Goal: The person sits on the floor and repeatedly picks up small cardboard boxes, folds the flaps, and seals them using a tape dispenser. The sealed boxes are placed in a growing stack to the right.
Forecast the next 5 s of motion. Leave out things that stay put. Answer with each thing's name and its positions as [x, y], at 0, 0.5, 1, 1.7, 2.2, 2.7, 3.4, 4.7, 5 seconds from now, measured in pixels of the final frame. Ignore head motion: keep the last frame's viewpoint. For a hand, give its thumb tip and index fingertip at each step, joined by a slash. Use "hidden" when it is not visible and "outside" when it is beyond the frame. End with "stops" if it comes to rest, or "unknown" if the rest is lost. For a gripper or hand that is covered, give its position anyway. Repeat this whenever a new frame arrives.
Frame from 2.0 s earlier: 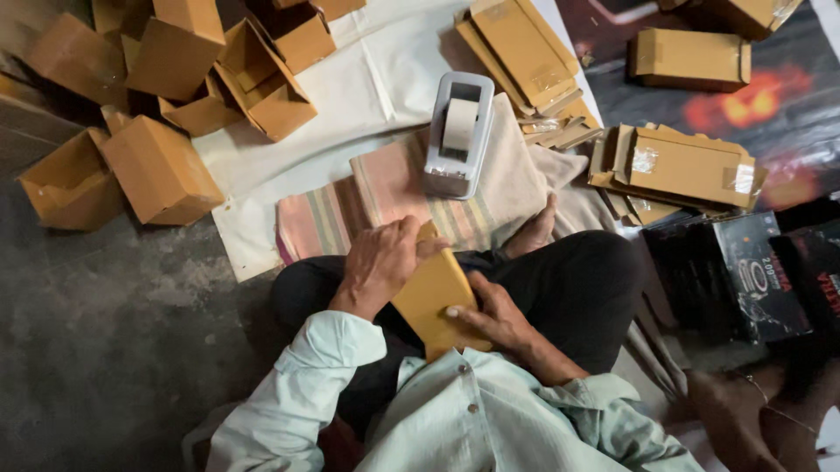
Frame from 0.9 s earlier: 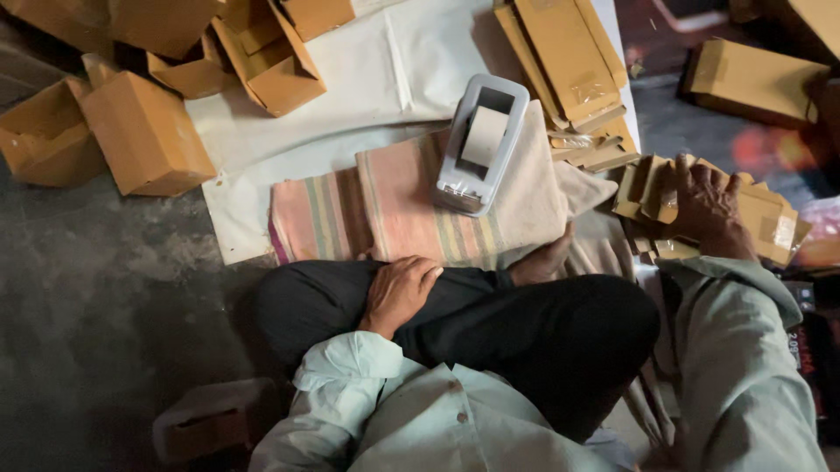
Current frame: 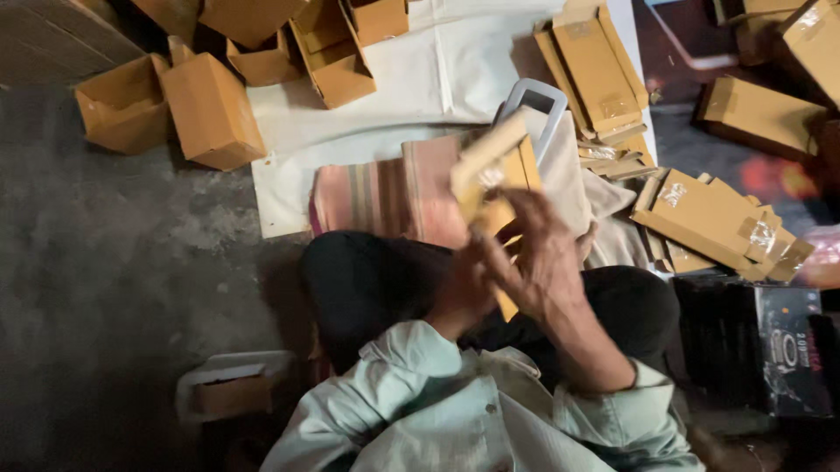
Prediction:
small flat brown cardboard box: [505, 210] [476, 280] [484, 277] [508, 281] [502, 281] [488, 265] [500, 237] [513, 263] [514, 265]
grey tape dispenser: [528, 128] [528, 128] [528, 128] [528, 128] [528, 128] [528, 128] [531, 143] [546, 156] [546, 156]
left hand: [521, 268]/[515, 232] [454, 230]/[451, 203] [443, 234]/[453, 214] [461, 227]/[458, 218] [476, 233]/[469, 218] [494, 231]/[467, 177] [514, 236]/[490, 164] [527, 225]/[520, 216] [522, 223]/[521, 215]
right hand: [511, 224]/[543, 187] [508, 255]/[519, 223] [509, 254]/[510, 225] [522, 235]/[521, 215] [507, 233]/[512, 225] [563, 160]/[561, 139] [548, 173]/[563, 132] [552, 183]/[544, 185] [542, 184]/[544, 189]

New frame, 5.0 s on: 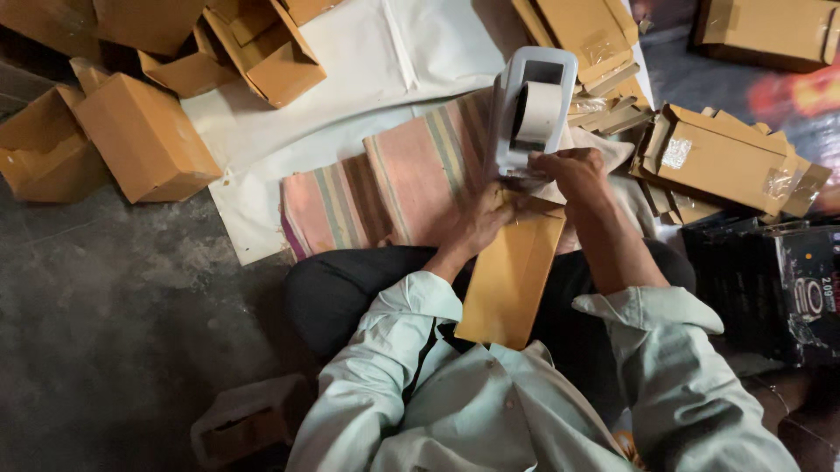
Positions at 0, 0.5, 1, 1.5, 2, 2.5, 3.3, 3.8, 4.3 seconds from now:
small flat brown cardboard box: [511, 271] [508, 270] [508, 275] [512, 270] [510, 271] [508, 272] [512, 271] [506, 273] [506, 301]
left hand: [517, 201]/[516, 190] [513, 204]/[515, 193] [507, 204]/[512, 198] [506, 215]/[512, 201] [518, 212]/[508, 196] [525, 195]/[522, 202] [536, 189]/[539, 189] [527, 194]/[530, 203] [516, 257]/[520, 249]
right hand: [535, 156]/[539, 159] [544, 186]/[543, 190] [537, 211]/[561, 214] [536, 219]/[559, 223] [525, 225]/[580, 211] [524, 231]/[527, 213] [526, 233]/[539, 209] [522, 231]/[526, 214] [506, 293]/[531, 265]

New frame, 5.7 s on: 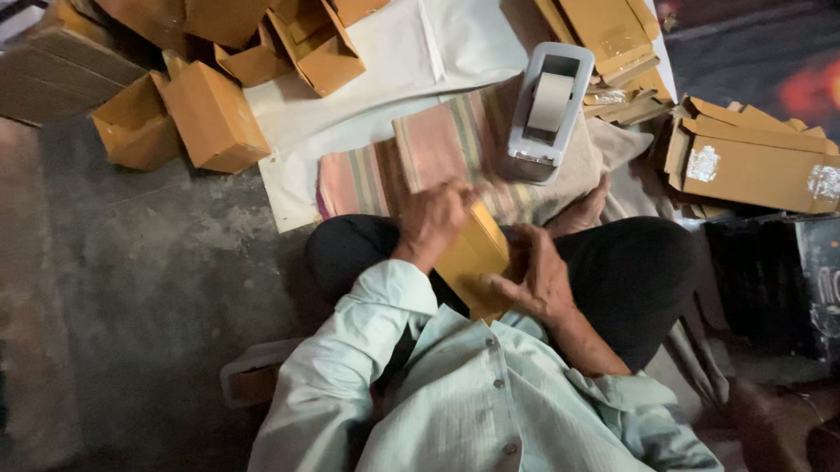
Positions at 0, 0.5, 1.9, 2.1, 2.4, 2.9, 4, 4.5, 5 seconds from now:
small flat brown cardboard box: [472, 260] [486, 255] [523, 240] [723, 92] outside hidden hidden hidden hidden
small flat brown cardboard box: [761, 168] [761, 168] [761, 168] [761, 168] [741, 174] [762, 100] [477, 265] [485, 280] [489, 284]
left hand: [484, 190]/[462, 198] [463, 193]/[445, 195] [462, 218]/[445, 174] [466, 218]/[453, 172] [468, 251]/[466, 239] [510, 259]/[503, 229] [445, 224]/[430, 187] [449, 233]/[451, 224] [477, 235]/[469, 222]
right hand: [484, 286]/[514, 229] [480, 303]/[502, 223] [587, 238]/[579, 219] [739, 152]/[739, 140] [651, 184]/[688, 162] [735, 154]/[739, 137] [485, 228]/[506, 187] [514, 225]/[510, 217] [500, 238]/[510, 220]

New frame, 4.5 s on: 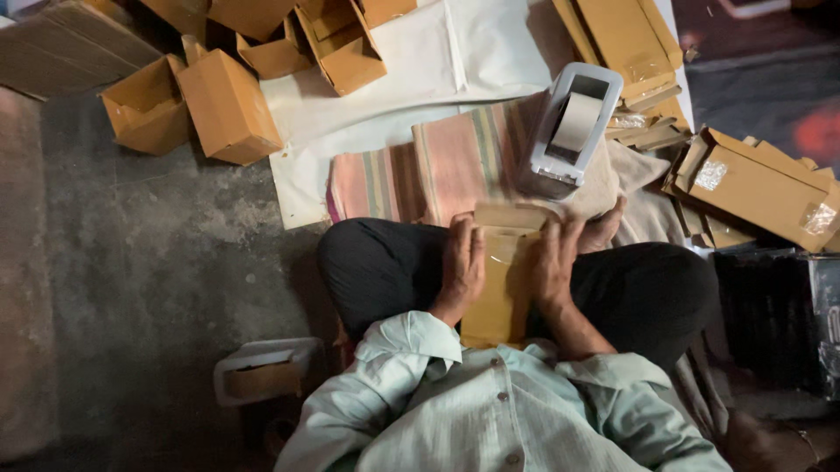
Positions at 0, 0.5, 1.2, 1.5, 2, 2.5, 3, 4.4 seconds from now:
small flat brown cardboard box: [503, 278] [514, 275] [532, 241] [535, 244] [528, 256] [514, 248] [515, 239] [529, 248]
left hand: [481, 229]/[482, 220] [508, 233]/[500, 219] [546, 208]/[535, 183] [542, 213]/[534, 186] [553, 213]/[551, 199] [529, 198]/[532, 191] [532, 196]/[532, 185] [510, 174]/[529, 189]
right hand: [550, 226]/[545, 216] [531, 238]/[543, 219] [577, 168]/[583, 169] [568, 153]/[567, 166] [574, 167]/[576, 181] [568, 198]/[585, 200] [560, 202]/[589, 199] [550, 209]/[620, 189]

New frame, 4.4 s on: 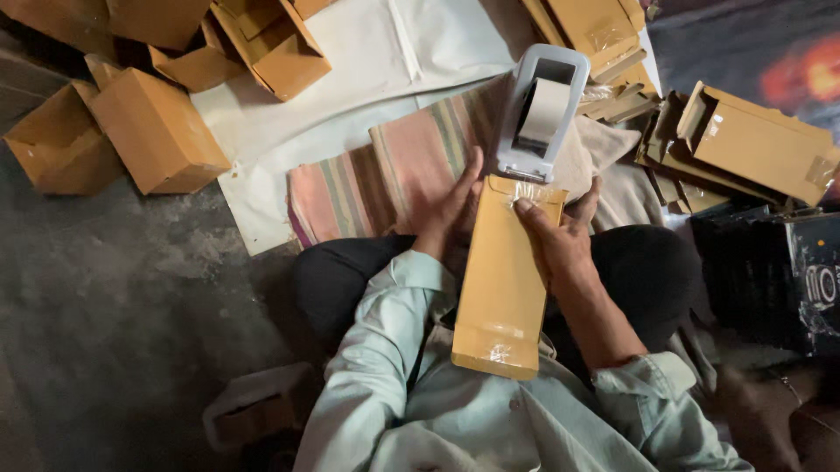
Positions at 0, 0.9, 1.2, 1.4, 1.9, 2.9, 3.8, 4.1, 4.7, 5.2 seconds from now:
small flat brown cardboard box: [508, 275] [499, 273] [499, 273] [499, 274] [489, 281] [509, 299] [521, 278] [523, 286] [513, 278] [511, 262]
left hand: [477, 166]/[498, 178] [529, 183]/[526, 188] [524, 190]/[518, 194] [524, 190]/[525, 192] [498, 201]/[502, 203] [523, 225]/[487, 206] [455, 235]/[449, 224] [474, 259]/[460, 244] [478, 262]/[456, 243] [476, 241]/[451, 223]
right hand: [524, 210]/[594, 179] [517, 224]/[519, 212] [518, 232]/[525, 217] [517, 231]/[520, 218] [501, 236]/[505, 220] [487, 299]/[510, 228] [603, 252]/[601, 230] [580, 270]/[580, 236] [573, 242]/[552, 245] [571, 235]/[572, 216]

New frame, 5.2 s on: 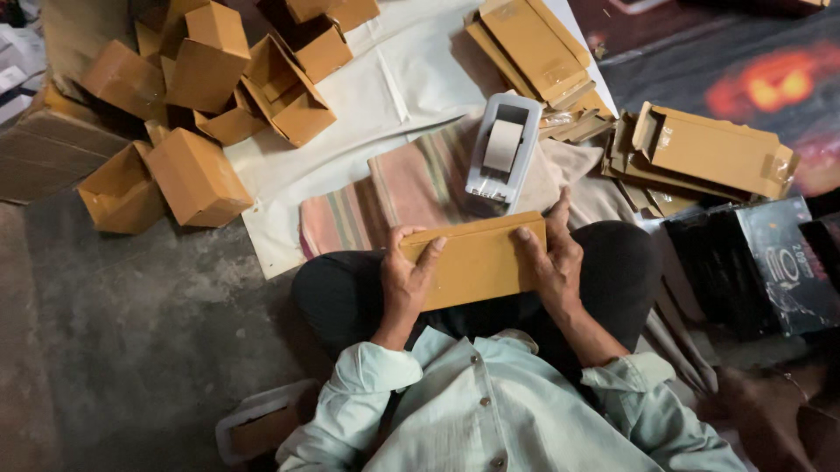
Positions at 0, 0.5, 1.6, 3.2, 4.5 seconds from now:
small flat brown cardboard box: [475, 261] [481, 242] [486, 228] hidden hidden
small flat brown cardboard box: [715, 151] [715, 151] [715, 151] hidden [455, 284]
left hand: [439, 241]/[421, 233] [476, 228]/[423, 203] [436, 187]/[426, 186] [481, 248]/[463, 220] [418, 231]/[424, 224]
right hand: [522, 232]/[524, 220] [529, 211]/[532, 197] [534, 203]/[540, 190] unknown

